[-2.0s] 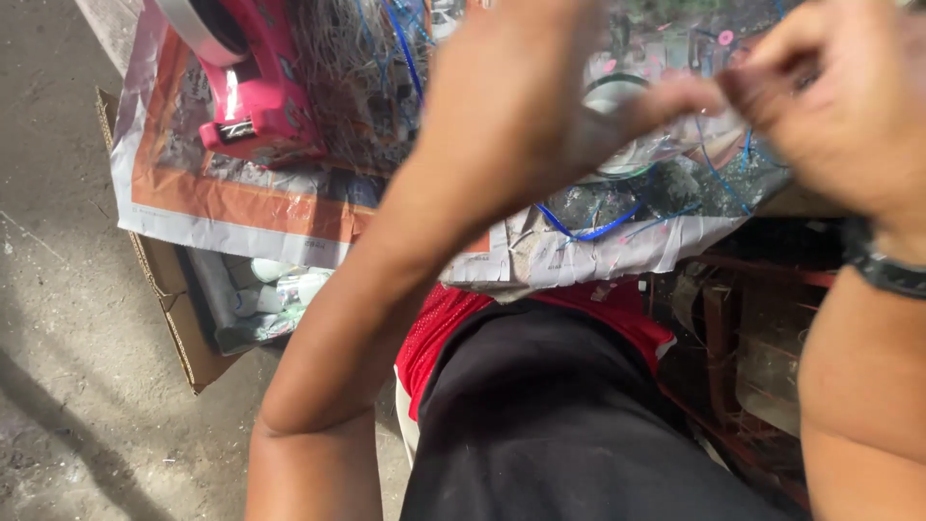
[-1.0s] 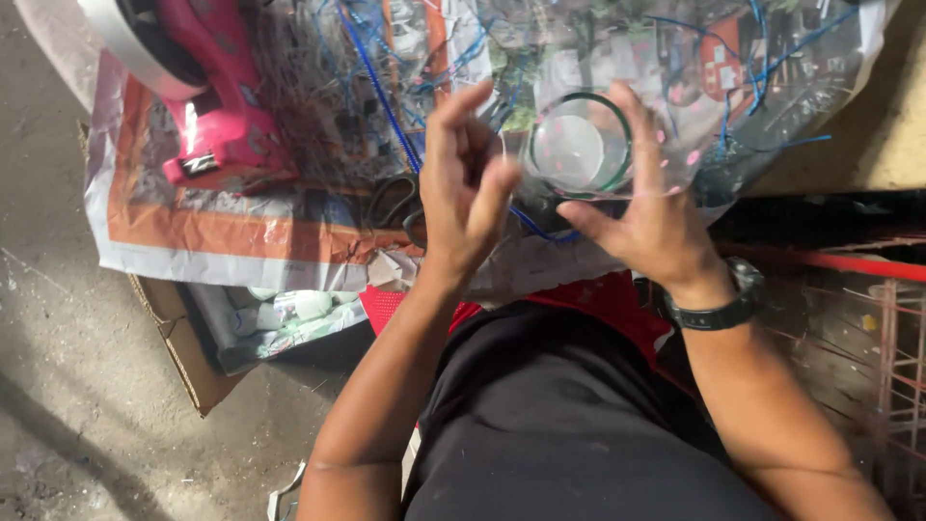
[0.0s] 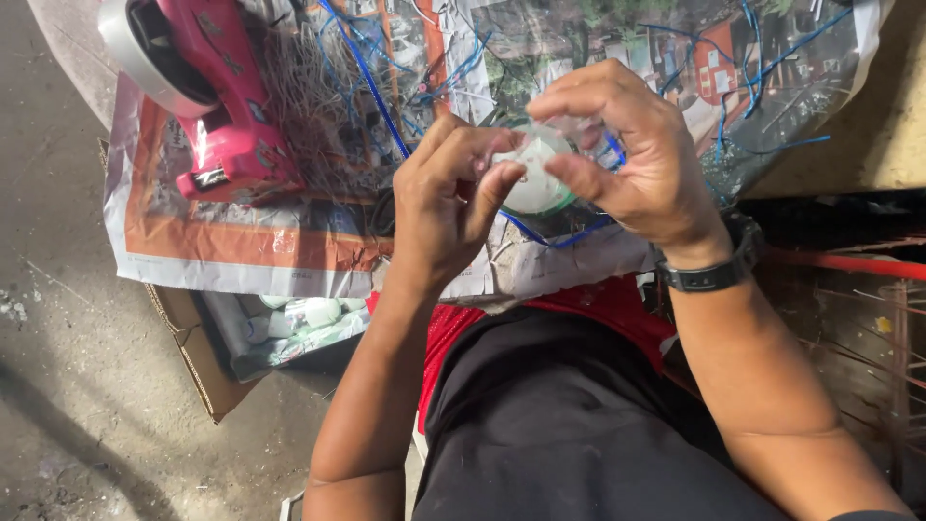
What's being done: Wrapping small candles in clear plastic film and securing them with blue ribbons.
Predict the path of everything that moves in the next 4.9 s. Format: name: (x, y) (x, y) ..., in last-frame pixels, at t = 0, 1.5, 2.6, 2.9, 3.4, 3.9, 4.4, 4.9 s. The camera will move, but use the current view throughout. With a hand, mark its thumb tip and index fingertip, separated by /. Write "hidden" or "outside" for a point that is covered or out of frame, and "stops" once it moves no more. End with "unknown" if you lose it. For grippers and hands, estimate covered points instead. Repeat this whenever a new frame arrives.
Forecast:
white candle in glass: (538, 174) (547, 178) (553, 194) (548, 188) (540, 193) (560, 159) (542, 200) (538, 192)
clear pink-dotted plastic film: (547, 145) (545, 161) (550, 146) (558, 149) (557, 155) (617, 126) (551, 157) (563, 145)
left hand: (517, 168)/(513, 143) (537, 166)/(533, 169) (539, 160)/(514, 175) (539, 158)/(530, 156) (539, 162)/(533, 159) (469, 180)/(467, 182) (549, 135)/(530, 137) (557, 128)/(528, 128)
right hand: (546, 160)/(534, 114) (559, 151)/(559, 100) (552, 166)/(548, 125) (568, 153)/(558, 141) (544, 174)/(548, 138) (609, 124)/(602, 137) (538, 149)/(535, 139) (549, 150)/(553, 149)

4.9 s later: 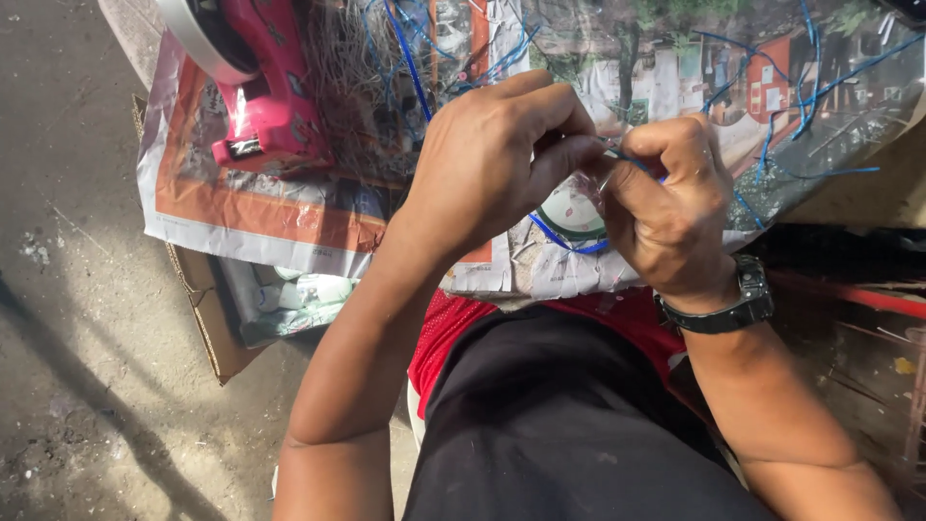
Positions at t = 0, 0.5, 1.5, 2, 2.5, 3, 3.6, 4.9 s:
white candle in glass: (573, 207) (586, 179) (616, 150) (591, 140) (582, 146) (580, 141) (566, 171) (575, 164)
clear pink-dotted plastic film: (605, 162) (622, 168) (715, 154) (679, 133) (669, 131) (623, 104) (612, 169) (618, 128)
thin blue string: hidden hidden (657, 234) (657, 234) (648, 199) (545, 154) (560, 156) (609, 195)
left hand: (602, 146)/(572, 142) (510, 175)/(515, 192) (615, 240)/(608, 249) (638, 228)/(648, 211) (644, 236)/(635, 234) (524, 156)/(551, 182) (528, 126)/(524, 165) (602, 255)/(597, 265)
right hand: (589, 166)/(592, 163) (627, 176)/(615, 154) (713, 154)/(705, 156) (685, 131)/(688, 141) (670, 131)/(666, 147) (612, 111)/(644, 138) (598, 183)/(582, 143) (616, 194)/(596, 168)

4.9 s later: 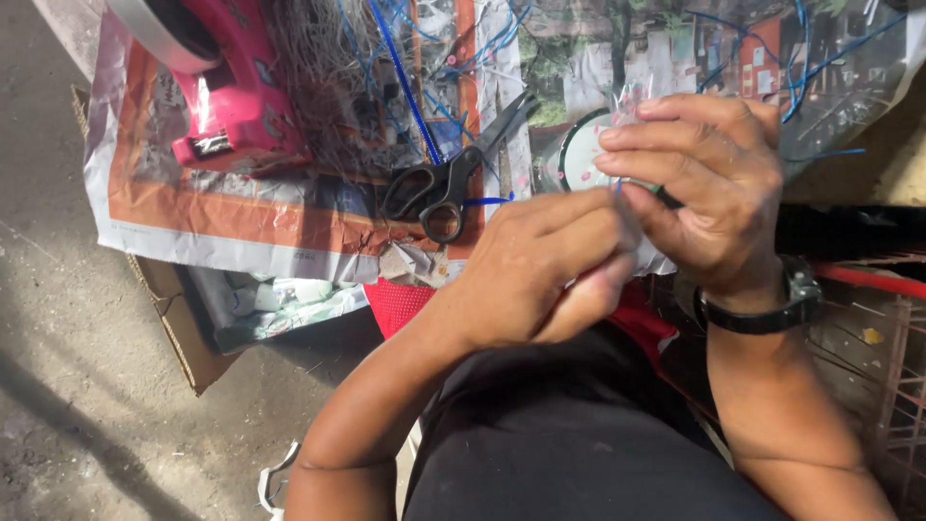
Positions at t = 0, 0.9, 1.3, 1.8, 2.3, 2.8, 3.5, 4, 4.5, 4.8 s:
white candle in glass: (586, 156) (623, 176) stops
clear pink-dotted plastic film: (625, 116) (623, 107) (645, 146) (656, 110) (691, 127) stops
thin blue string: (619, 188) (666, 217) (653, 127) (659, 118) (635, 185) (624, 155) (624, 145) (636, 213) (660, 228) (665, 236)
left hand: (621, 256)/(613, 265) (636, 203)/(633, 201) (647, 115)/(632, 118) (639, 149)/(624, 169) (626, 156)/(599, 148) (584, 143)/(518, 132) (557, 81)/outside (622, 103)/(611, 119) stops
right hand: (626, 187)/(599, 158) (629, 128)/(608, 132) (671, 138)/(657, 131) (640, 181)/(660, 139) (657, 186)/(677, 203) (698, 201)/(689, 166) (666, 236)/(664, 206) (660, 214)/(645, 214) (663, 201)/(637, 188) (681, 233)/(639, 208)

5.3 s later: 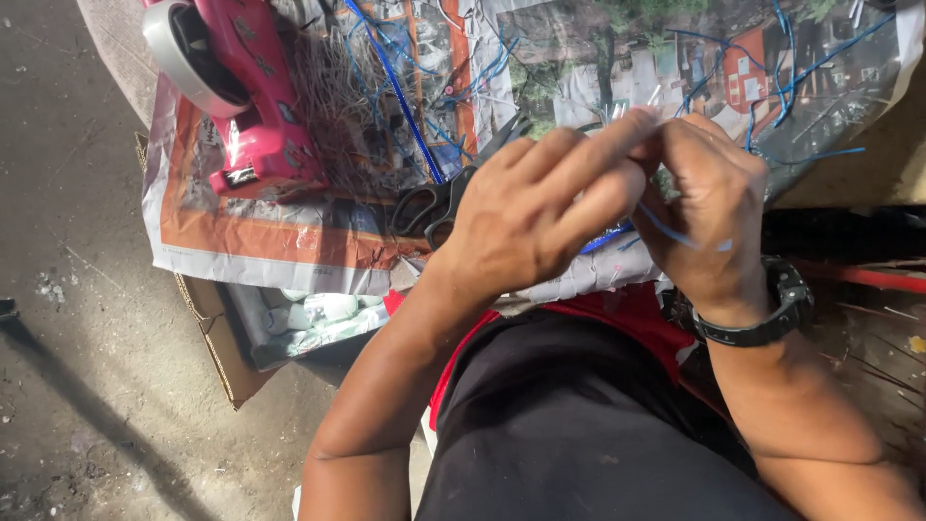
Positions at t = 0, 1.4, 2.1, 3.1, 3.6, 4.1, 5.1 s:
thin blue string: (663, 229) (637, 171) (597, 152) (655, 150) (665, 152) hidden hidden
black scissors: (440, 203) (440, 203) (440, 203) (565, 305) (588, 275) (456, 290) (457, 255)
shiny blue ribbon: (433, 168) (433, 168) (433, 168) (433, 168) (433, 168) (433, 168) (464, 172)
left hand: (620, 190)/(623, 174) (568, 132)/(536, 135) (436, 162)/(413, 147) (561, 383)/(589, 317) (587, 335)/(604, 304) (417, 317)/(437, 275) (614, 276)/(606, 233)
right hand: (614, 162)/(646, 177) (737, 201)/(736, 195) (614, 163)/(613, 118) (720, 124)/(715, 119) (734, 134)/(726, 132) (765, 156)/(752, 137) (600, 302)/(601, 288)

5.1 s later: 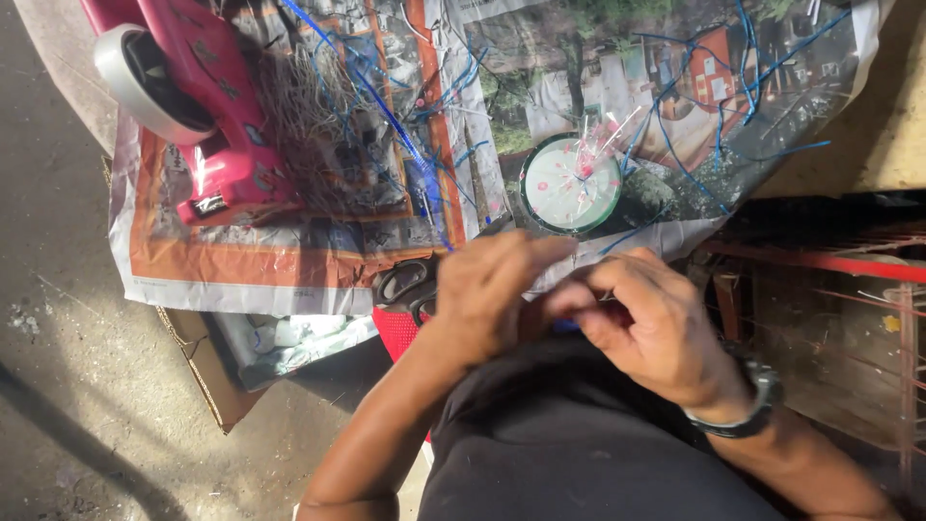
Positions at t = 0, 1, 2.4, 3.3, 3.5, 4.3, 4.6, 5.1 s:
clear pink-dotted plastic film: (596, 151) (596, 151) (616, 145) (581, 131) (589, 114) (598, 109) (594, 113) (617, 123)
shiny blue ribbon: (431, 195) (469, 218) (493, 122) (532, 19) (539, 5) outside (556, 3) (492, 11)
left hand: (589, 290)/(578, 247) (588, 27)/(551, 45) (592, 200)/(581, 211) (601, 182)/(589, 195) (580, 154)/(563, 162) (610, 146)/(589, 180) (596, 153)/(579, 178) (582, 134)/(575, 166)
right hand: (578, 315)/(579, 298) (635, 30)/(634, 40) (614, 173)/(604, 140) (587, 153)/(593, 141) (612, 128)/(603, 126) (629, 124)/(615, 129) (632, 155)/(617, 139) (671, 117)/(626, 141)

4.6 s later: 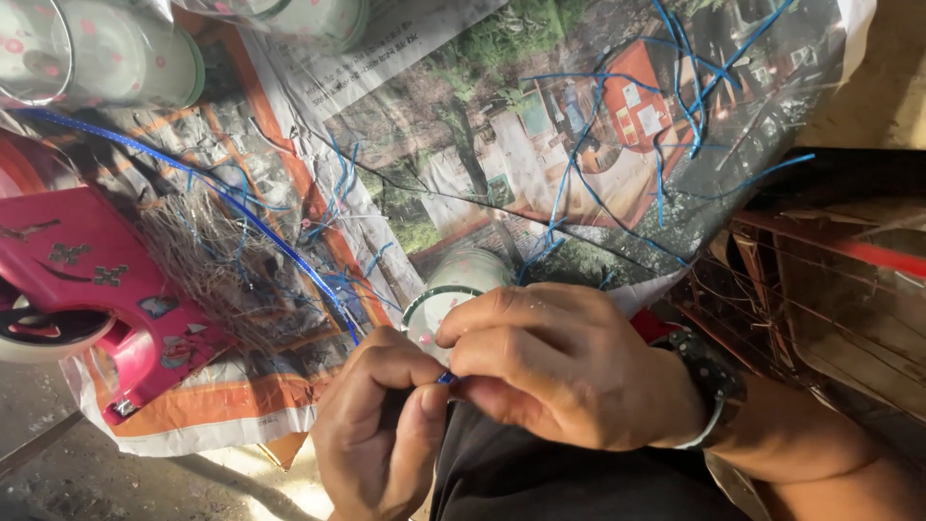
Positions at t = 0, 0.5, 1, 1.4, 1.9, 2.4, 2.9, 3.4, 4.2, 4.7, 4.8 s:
clear pink-dotted plastic film: (428, 327) (459, 337) (458, 334) (465, 341) (488, 325) (488, 328) (511, 292) (473, 297) (447, 296) stops
black scissors: (335, 450) (335, 450) (335, 450) (335, 450) (335, 450) (335, 450) (335, 450) (335, 450) (387, 402) outside outside
shiny blue ribbon: (307, 269) (232, 309) (253, 350) (249, 364) (266, 345) (173, 458) (262, 399) (223, 440) (307, 368) (323, 377) (315, 376)
left hand: (433, 389)/(440, 386) (409, 375)/(427, 383) (439, 398)/(446, 389) (428, 407)/(426, 406) (448, 412)/(441, 406) outside outside outside (373, 440)/(367, 388) outside/(391, 520) outside/(392, 516)
right hand: (470, 397)/(459, 361) (498, 362)/(473, 355) (479, 389)/(481, 375) (470, 396)/(482, 365) (466, 450)/(457, 301) (441, 438)/(428, 345) (469, 349)/(454, 345) (435, 369)/(428, 343) (458, 431)/(461, 314) (466, 416)/(494, 338) (475, 387)/(491, 340)

